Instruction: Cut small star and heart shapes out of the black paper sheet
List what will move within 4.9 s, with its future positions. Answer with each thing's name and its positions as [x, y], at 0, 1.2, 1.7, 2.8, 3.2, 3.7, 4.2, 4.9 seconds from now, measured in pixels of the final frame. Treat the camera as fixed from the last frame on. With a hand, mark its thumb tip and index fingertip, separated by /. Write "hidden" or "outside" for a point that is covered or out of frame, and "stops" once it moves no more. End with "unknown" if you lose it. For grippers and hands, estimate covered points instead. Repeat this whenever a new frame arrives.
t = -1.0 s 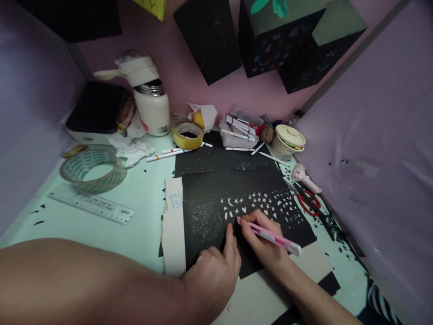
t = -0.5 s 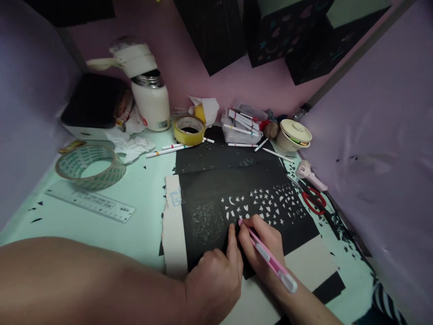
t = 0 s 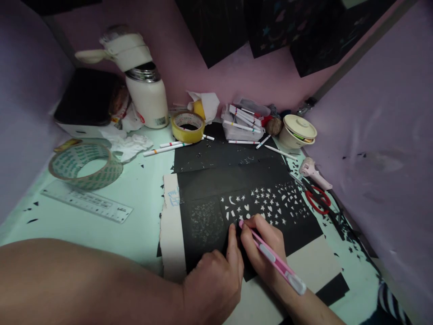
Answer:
pink craft knife: [271, 255] [278, 207] [273, 212] [271, 208] [270, 208] [270, 206] [270, 208] [271, 210]
right hand: [243, 227]/[245, 238] [254, 211]/[250, 210] [252, 218]/[248, 219] [248, 216]/[248, 217] stops

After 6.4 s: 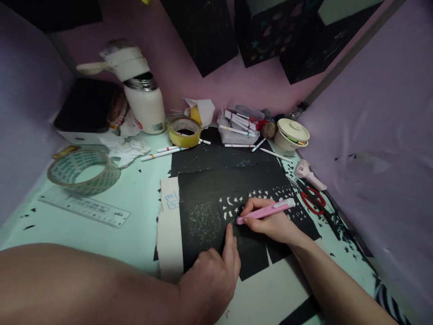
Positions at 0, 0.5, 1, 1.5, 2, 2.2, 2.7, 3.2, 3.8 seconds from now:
pink craft knife: [267, 211] [266, 211] [266, 213] [266, 213] [269, 214] [270, 211] [276, 227] [272, 234] [271, 250]
right hand: [244, 220]/[243, 221] [244, 219]/[244, 220] [244, 222]/[242, 221] [244, 221]/[243, 221] [245, 220]/[246, 221] [245, 215]/[248, 218] [246, 218]/[251, 224] [245, 223]/[250, 231] [246, 230]/[248, 243]

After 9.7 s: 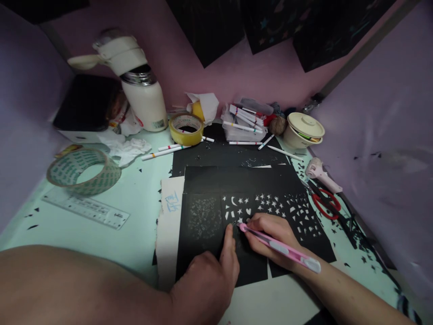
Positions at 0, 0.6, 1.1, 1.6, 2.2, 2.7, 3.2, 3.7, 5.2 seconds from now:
pink craft knife: [279, 246] [279, 241] [282, 241] [288, 267] [285, 271] [281, 278] [278, 280] [272, 288] [274, 301]
black paper sheet with star and heart cutouts: [244, 221] [244, 221] [244, 221] [247, 231] [248, 230] [247, 229] [245, 228] [239, 230] hidden
left hand: [228, 271]/[232, 246] [229, 271]/[232, 247] [226, 269]/[233, 245] [235, 287]/[240, 255] [241, 292]/[242, 258] [238, 290]/[241, 258] [234, 262]/[239, 216] [224, 286]/[234, 222] unknown
right hand: [248, 233]/[251, 240] [248, 235]/[252, 237] [249, 231]/[256, 239] [254, 242]/[254, 248] [249, 245]/[253, 254] [246, 249]/[248, 251] [246, 247]/[247, 253] [239, 255]/[240, 258] [243, 258]/[243, 264]

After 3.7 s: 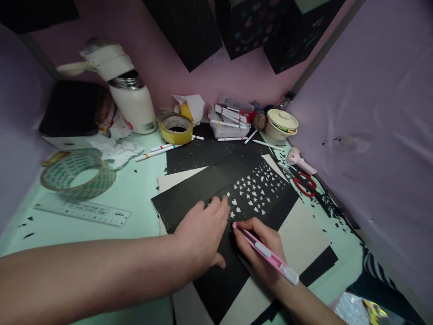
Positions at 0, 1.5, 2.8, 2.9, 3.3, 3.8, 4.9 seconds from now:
pink craft knife: [265, 252] [267, 261] [261, 271] [262, 269] [266, 267] [267, 262] [265, 262]

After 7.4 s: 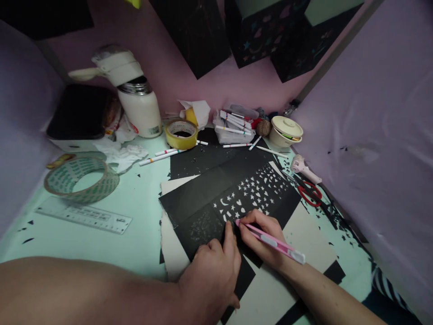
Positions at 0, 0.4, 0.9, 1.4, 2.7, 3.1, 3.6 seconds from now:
pink craft knife: [270, 241] [270, 241] [271, 240] [284, 237] [276, 223] [282, 224] [273, 270]
left hand: [239, 302]/[234, 238] [238, 302]/[233, 240] [241, 299]/[234, 236] [245, 305]/[241, 242] [241, 306]/[239, 244] [242, 307]/[239, 244] [242, 290]/[245, 257]
right hand: [241, 226]/[243, 230] [241, 228]/[243, 231] [240, 226]/[242, 229] [260, 228]/[254, 222] [255, 223]/[253, 224] [261, 219]/[259, 221] [250, 246]/[244, 244]

